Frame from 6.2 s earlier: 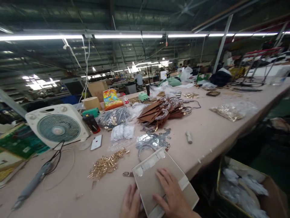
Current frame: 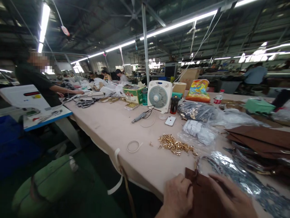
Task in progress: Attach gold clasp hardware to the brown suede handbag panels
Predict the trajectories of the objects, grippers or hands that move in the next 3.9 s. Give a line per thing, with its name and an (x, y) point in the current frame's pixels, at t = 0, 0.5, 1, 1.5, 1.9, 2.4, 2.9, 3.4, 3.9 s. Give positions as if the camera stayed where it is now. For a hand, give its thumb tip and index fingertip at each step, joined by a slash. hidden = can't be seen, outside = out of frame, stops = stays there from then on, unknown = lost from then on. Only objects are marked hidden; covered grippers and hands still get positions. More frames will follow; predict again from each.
brown suede handbag panel with handle: (205, 199) (211, 187) (216, 206) outside outside outside outside outside outside
small gold clasp fitting: hidden hidden hidden (179, 141) (208, 173) (210, 176) (195, 179) (193, 179) (193, 180)

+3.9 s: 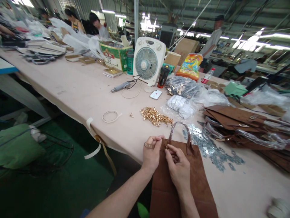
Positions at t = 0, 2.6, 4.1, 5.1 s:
brown suede handbag panel with handle: (177, 185) (183, 166) (194, 176) (197, 185)
small gold clasp fitting: (167, 148) hidden hidden (174, 148)
left hand: (161, 140)/(160, 141) (160, 142)/(159, 141) (177, 149)/(172, 142) (217, 161)/(214, 154)
right hand: (167, 151)/(168, 146) (136, 120)/(132, 111) (214, 154)/(208, 152) (221, 158)/(211, 153)

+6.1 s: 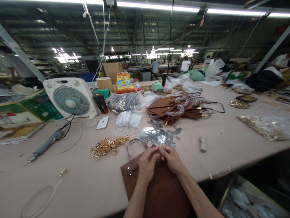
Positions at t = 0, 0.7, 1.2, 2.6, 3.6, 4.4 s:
brown suede handbag panel with handle: (159, 188) (155, 196) (155, 191) (156, 198) (155, 192) (154, 195)
small gold clasp fitting: (159, 154) (155, 157) (156, 153) (157, 151) (155, 149) (151, 152)
left hand: (158, 154)/(158, 148) (153, 153)/(156, 152) (154, 153)/(156, 151) (153, 152)/(153, 153) (156, 161)/(145, 152) (155, 157)/(145, 154)
right hand: (159, 149)/(158, 153) (156, 155)/(155, 150) (157, 154)/(155, 153) (159, 151)/(157, 149) (155, 151)/(154, 149) (152, 154)/(151, 151)

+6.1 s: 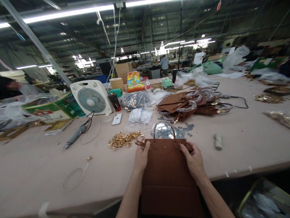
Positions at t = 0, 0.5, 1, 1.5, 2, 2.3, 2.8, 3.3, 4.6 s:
brown suede handbag panel with handle: (168, 177) (162, 167) (157, 167) (154, 169) (158, 170) (157, 169) (171, 180) (169, 178) (170, 177)
small gold clasp fitting: hidden hidden (135, 137) (138, 136) (140, 135) (161, 139) (177, 146) stops
left hand: (149, 142)/(146, 138) (147, 149)/(150, 146) (140, 145)/(147, 145) (138, 145)/(144, 139) (141, 145)/(146, 142) (140, 145)/(141, 142) (167, 150)/(171, 143) (178, 150)/(178, 143) (177, 149)/(177, 145)

